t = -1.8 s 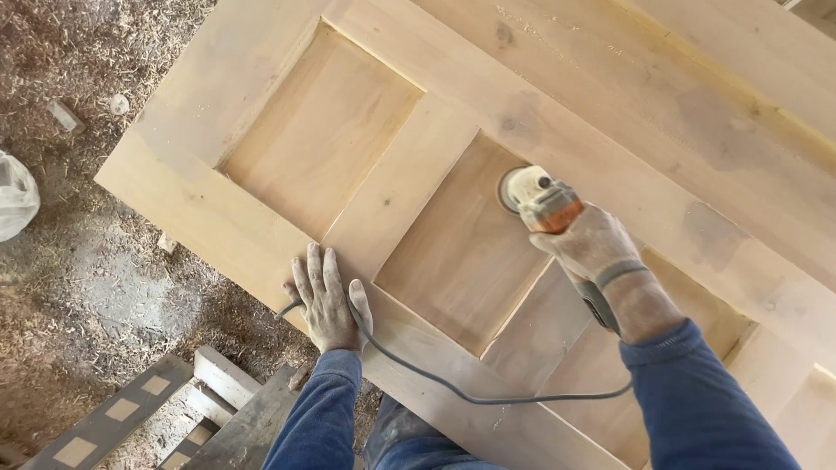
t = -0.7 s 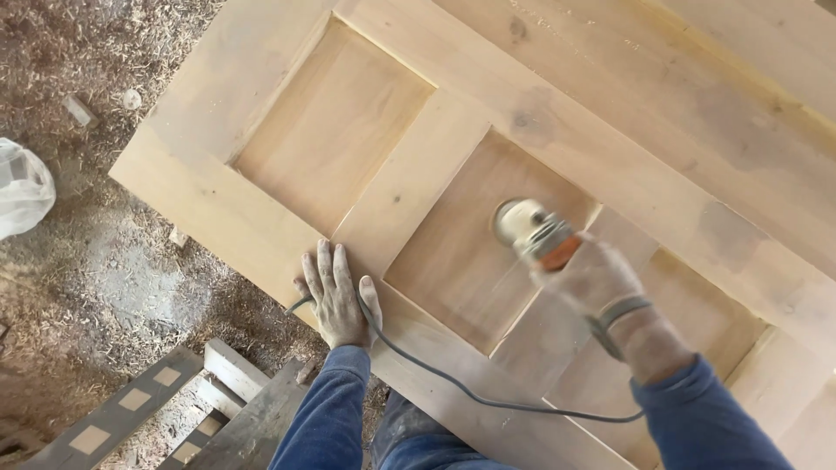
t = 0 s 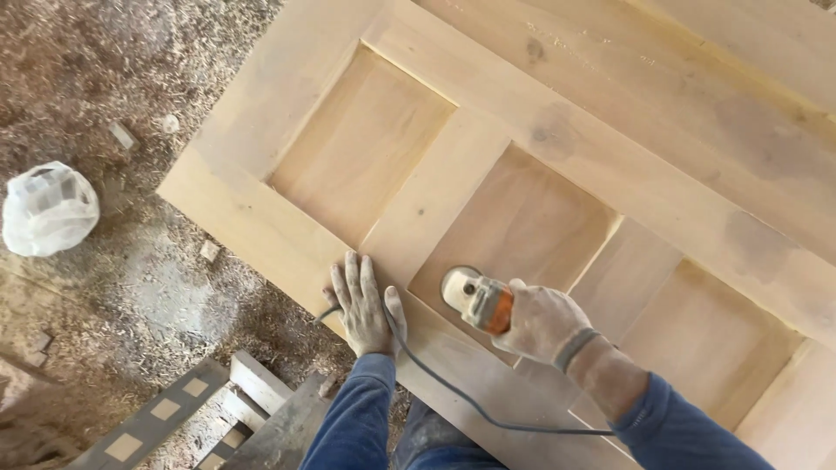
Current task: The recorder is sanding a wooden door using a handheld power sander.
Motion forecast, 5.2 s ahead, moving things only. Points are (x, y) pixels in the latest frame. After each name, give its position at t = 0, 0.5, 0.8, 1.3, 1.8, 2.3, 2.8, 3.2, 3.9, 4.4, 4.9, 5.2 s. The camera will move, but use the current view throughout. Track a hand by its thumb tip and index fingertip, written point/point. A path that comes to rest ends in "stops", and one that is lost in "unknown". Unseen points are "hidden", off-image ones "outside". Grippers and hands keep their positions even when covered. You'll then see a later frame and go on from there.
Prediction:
orange and grey corded power sander: (490, 305) (582, 264) (482, 268) (368, 219) (359, 191) (396, 156) (332, 204) (382, 161) (446, 129) (356, 199) (377, 222) (452, 153)
left hand: (389, 288)/(364, 256) (396, 288)/(369, 252) (369, 294)/(351, 249) (255, 210)/(243, 176) (275, 221)/(257, 185) (277, 218)/(255, 181) stops
right hand: (496, 328)/(513, 299) (552, 292)/(589, 282) (454, 285)/(485, 267) (354, 242)/(383, 218) (357, 212)/(374, 189) (380, 178)/(411, 166) (335, 221)/(355, 199) (373, 185)/(398, 163) (423, 157)/(452, 144) (348, 216)/(379, 201) (370, 243)/(394, 222) (429, 182)/(457, 171)

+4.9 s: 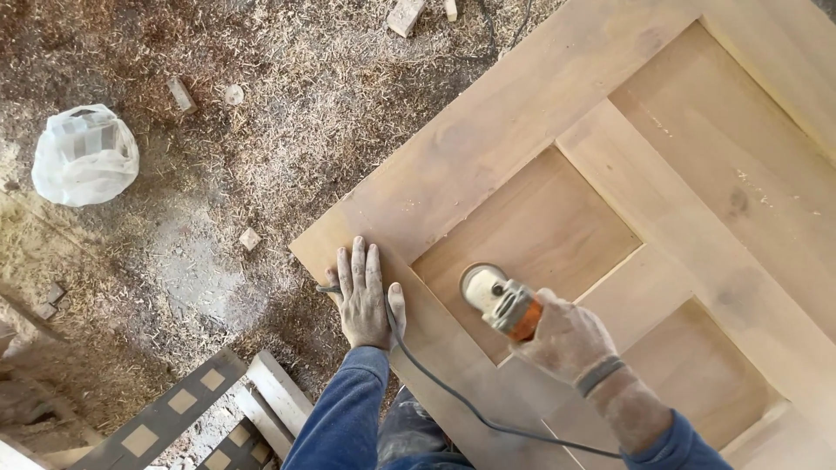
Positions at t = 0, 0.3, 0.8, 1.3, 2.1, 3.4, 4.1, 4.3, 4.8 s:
orange and grey corded power sander: (515, 311) (592, 237) (501, 288) (602, 218) (589, 222) (610, 236) (517, 328) (554, 316) (617, 234)
right hand: (512, 336)/(533, 312) (567, 268)/(591, 254) (503, 318)/(526, 291) (575, 243)/(602, 238) (558, 252)/(569, 244) (585, 264)/(612, 257) (513, 348)/(536, 328) (542, 342)/(562, 312) (593, 259)/(612, 251)

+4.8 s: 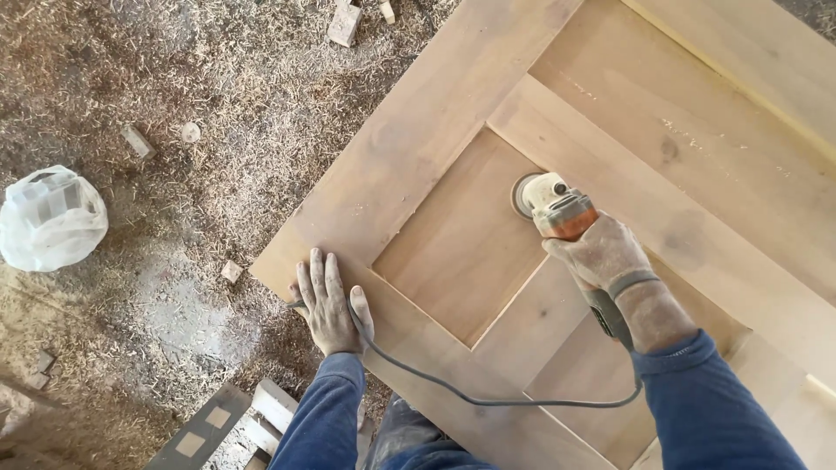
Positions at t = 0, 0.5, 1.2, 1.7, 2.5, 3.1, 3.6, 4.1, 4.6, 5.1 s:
orange and grey corded power sander: (567, 217) (480, 306) (519, 210) (462, 300) (467, 273) (495, 327) (390, 398) (305, 415) (281, 302) (425, 208)
left hand: (354, 289)/(328, 256) (356, 287)/(329, 254) (353, 288)/(325, 255) (349, 285)/(322, 253) (349, 283)/(320, 249) (281, 273)/(290, 247) (265, 209)/(278, 207) (277, 128)/(299, 121) (269, 158)/(320, 174) (307, 195)/(385, 219)
right hand: (546, 246)/(567, 234) (480, 321)/(506, 298) (500, 234)/(527, 223) (462, 322)/(483, 297) (468, 300)/(494, 276) (454, 324)/(488, 314) (369, 374)/(404, 393) (292, 373)/(320, 377) (274, 265)/(290, 300) (411, 181)/(408, 218)

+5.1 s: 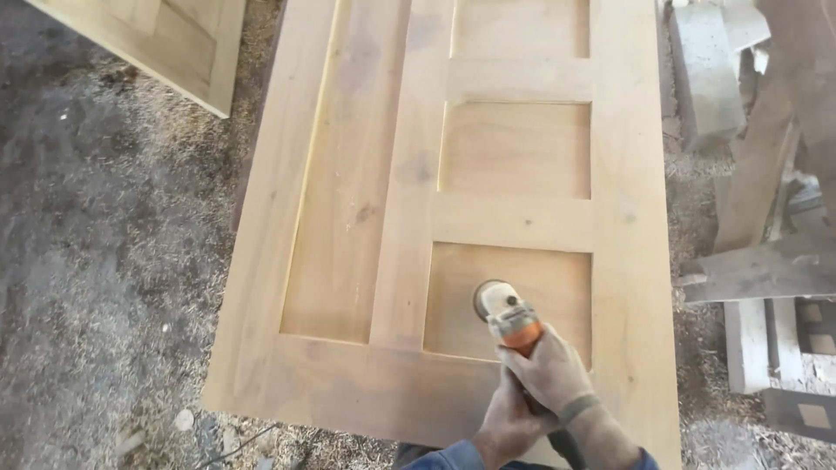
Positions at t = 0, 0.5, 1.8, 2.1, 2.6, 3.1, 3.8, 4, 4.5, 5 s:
orange and grey corded power sander: (516, 328) (470, 299) (486, 306) (464, 296) (526, 311) (577, 320) (474, 297) (461, 307) (587, 351) (485, 311)
left hand: (573, 430)/(542, 357) (513, 380)/(479, 318) (530, 390)/(525, 350) (516, 369)/(506, 339) (568, 405)/(561, 360) (585, 413)/(584, 360) (505, 382)/(499, 340) (504, 389)/(498, 355) (587, 445)/(582, 377) (521, 402)/(517, 359)
right hand: (504, 350)/(529, 338) (452, 317)/(483, 314) (471, 320)/(500, 316) (451, 315)/(484, 311) (508, 326)/(543, 326) (545, 327)/(577, 337) (457, 312)/(489, 314) (450, 324)/(482, 322) (551, 354)/(581, 365) (468, 326)/(499, 330)

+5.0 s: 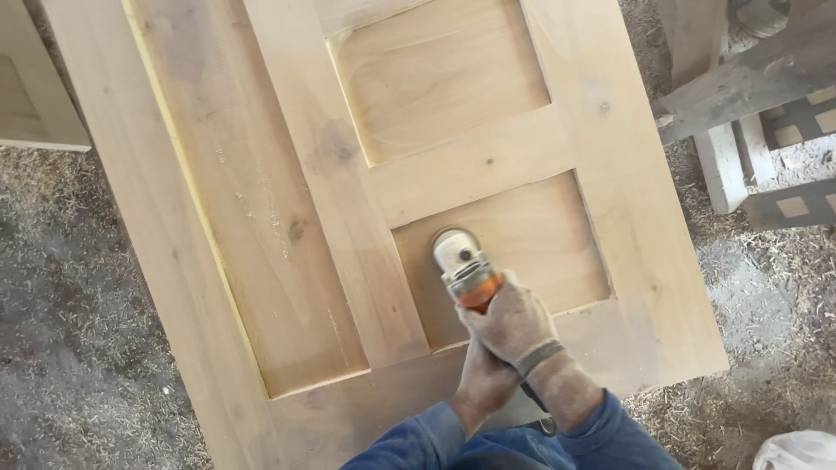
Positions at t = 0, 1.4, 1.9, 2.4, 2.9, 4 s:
orange and grey corded power sander: (474, 285) (434, 361) (485, 355) (397, 362) (505, 339) (309, 394)
left hand: (552, 365)/(528, 316) (513, 415)/(492, 375) (560, 444)/(507, 374) (470, 420)/(440, 378) (554, 432)/(501, 362) (386, 455)/(341, 408)
right hand: (465, 309)/(497, 294) (427, 398)/(452, 366) (462, 385)/(501, 360) (392, 391)/(426, 361) (476, 362)/(508, 347) (302, 424)/(336, 391)

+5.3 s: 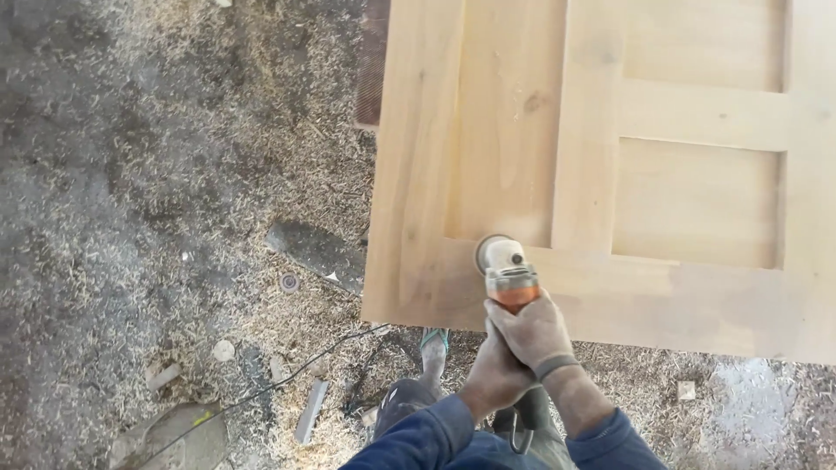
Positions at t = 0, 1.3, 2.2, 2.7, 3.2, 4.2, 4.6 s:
orange and grey corded power sander: (513, 287) (531, 338) (512, 368) (601, 383) (705, 396) (702, 358) (647, 350)
left hand: (563, 378)/(526, 321) (583, 433)/(549, 358) (586, 434)/(567, 401) outside/(660, 436) outside/(749, 463) (738, 463)/(695, 386) (697, 454)/(649, 372)
right hand: (492, 307)/(514, 302) (511, 354)/(533, 347) (499, 394)/(529, 372) (575, 403)/(603, 391) (669, 406)/(689, 410) (669, 368)/(684, 374) (618, 362)/(636, 366)

